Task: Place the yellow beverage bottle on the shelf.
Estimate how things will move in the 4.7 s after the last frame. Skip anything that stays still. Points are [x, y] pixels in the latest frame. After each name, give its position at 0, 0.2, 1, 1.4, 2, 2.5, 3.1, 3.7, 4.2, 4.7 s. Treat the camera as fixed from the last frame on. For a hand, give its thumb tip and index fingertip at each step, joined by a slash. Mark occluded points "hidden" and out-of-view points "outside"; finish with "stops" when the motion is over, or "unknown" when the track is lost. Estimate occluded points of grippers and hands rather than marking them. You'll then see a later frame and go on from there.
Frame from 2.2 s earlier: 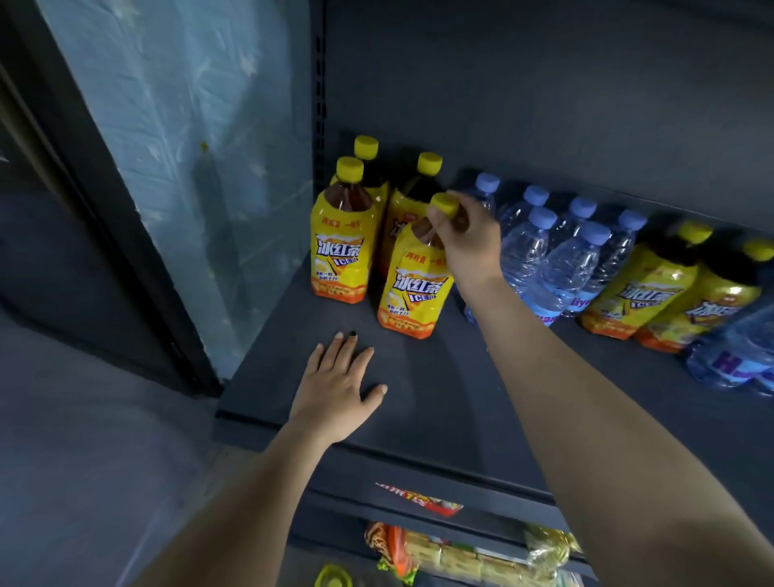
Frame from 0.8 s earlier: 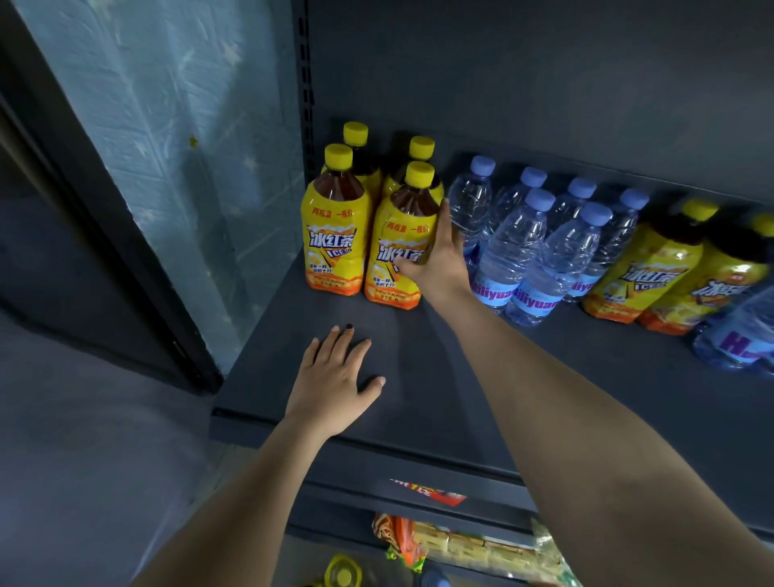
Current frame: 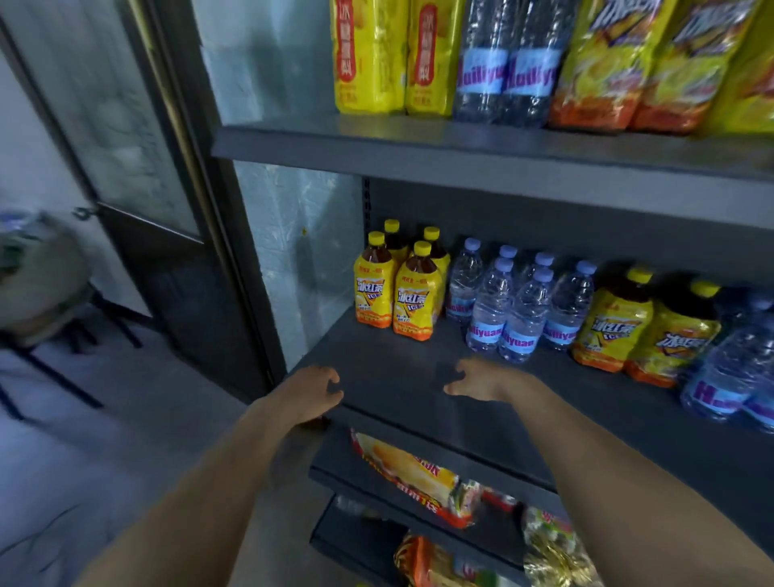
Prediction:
left hand: [340, 391]/[333, 382] [341, 428]/[328, 423] unknown
right hand: [443, 385]/[458, 363] [460, 412]/[468, 391] outside unknown

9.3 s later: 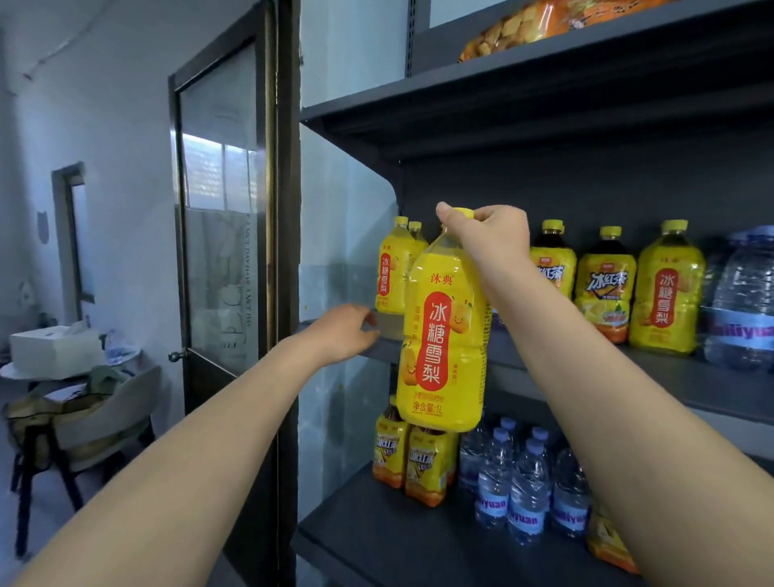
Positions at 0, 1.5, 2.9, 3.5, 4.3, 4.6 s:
yellow pear drink bottle: [444, 332] [413, 274] [419, 273] stops
left hand: [376, 331]/[371, 322] [381, 325]/[391, 324] stops
right hand: [438, 197]/[451, 234] [402, 215]/[430, 211] [409, 260]/[445, 230] [416, 262]/[448, 242] [420, 263]/[455, 238] [422, 276]/[450, 248]

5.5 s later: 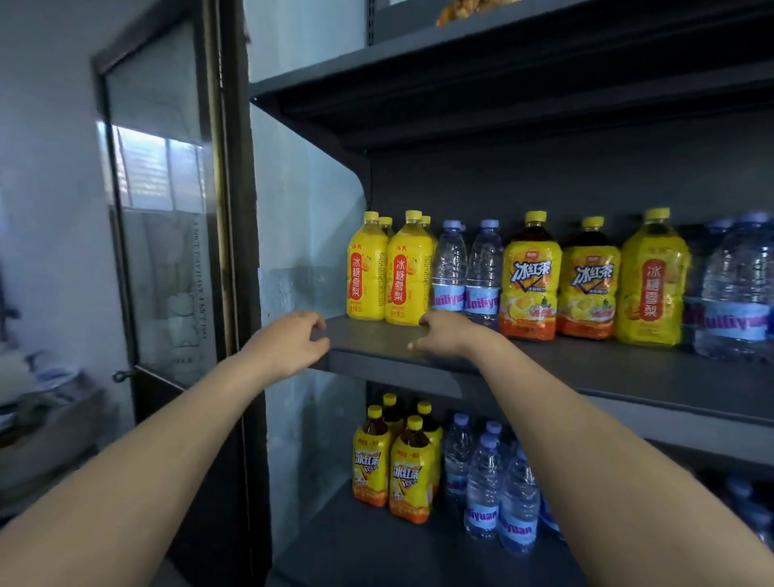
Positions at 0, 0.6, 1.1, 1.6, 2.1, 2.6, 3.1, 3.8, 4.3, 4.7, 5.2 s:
left hand: [329, 336]/[324, 325] [273, 434]/[250, 405] unknown
right hand: [406, 342]/[423, 324] [396, 402]/[397, 368] unknown

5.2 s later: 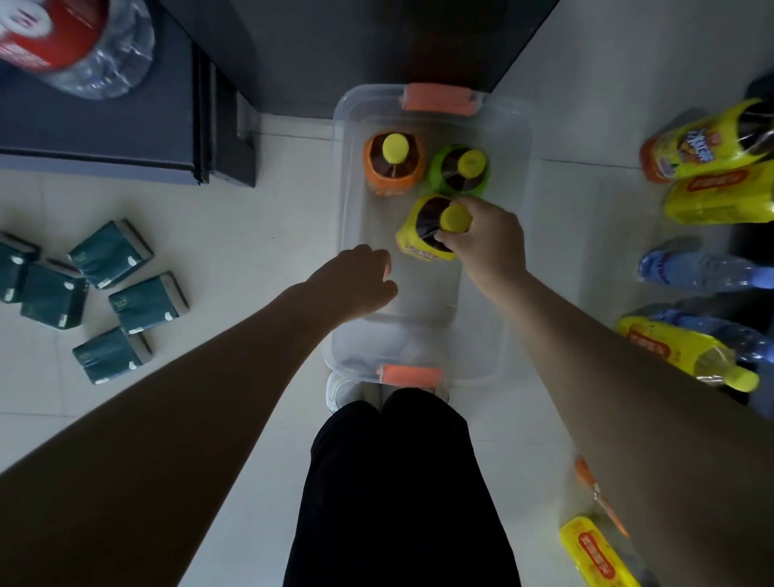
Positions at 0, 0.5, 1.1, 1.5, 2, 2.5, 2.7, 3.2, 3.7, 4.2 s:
large iced tea bottle with yellow label: [432, 229] [645, 244] hidden hidden hidden hidden hidden hidden hidden hidden
left hand: [391, 275]/[388, 263] [537, 357]/[502, 285] unknown
right hand: [435, 228]/[450, 201] [771, 242]/outside unknown

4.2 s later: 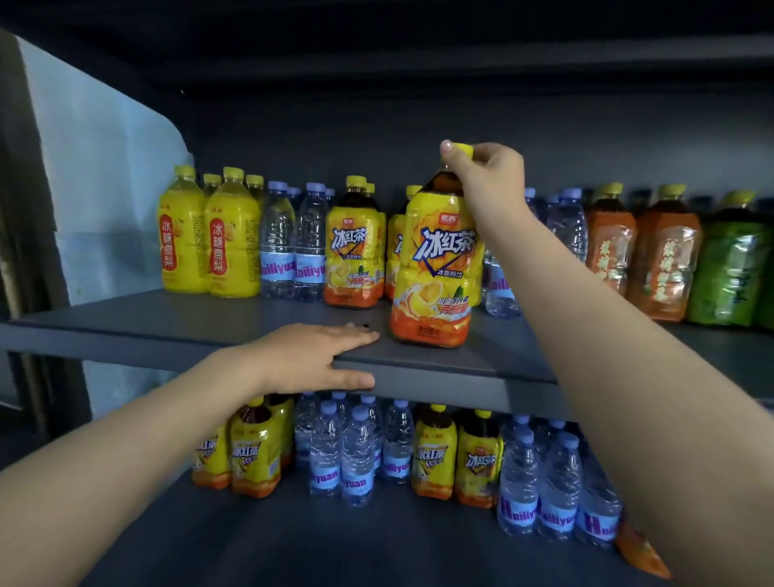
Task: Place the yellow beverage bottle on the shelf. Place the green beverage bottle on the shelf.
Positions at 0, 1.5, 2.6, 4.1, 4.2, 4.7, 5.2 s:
large iced tea bottle with yellow label: [439, 257] [404, 251] [408, 250] [408, 250] [408, 250] hidden hidden
right hand: [438, 137]/[454, 153] [388, 254]/[428, 221] [396, 308]/[423, 285] outside/[3, 548] unknown

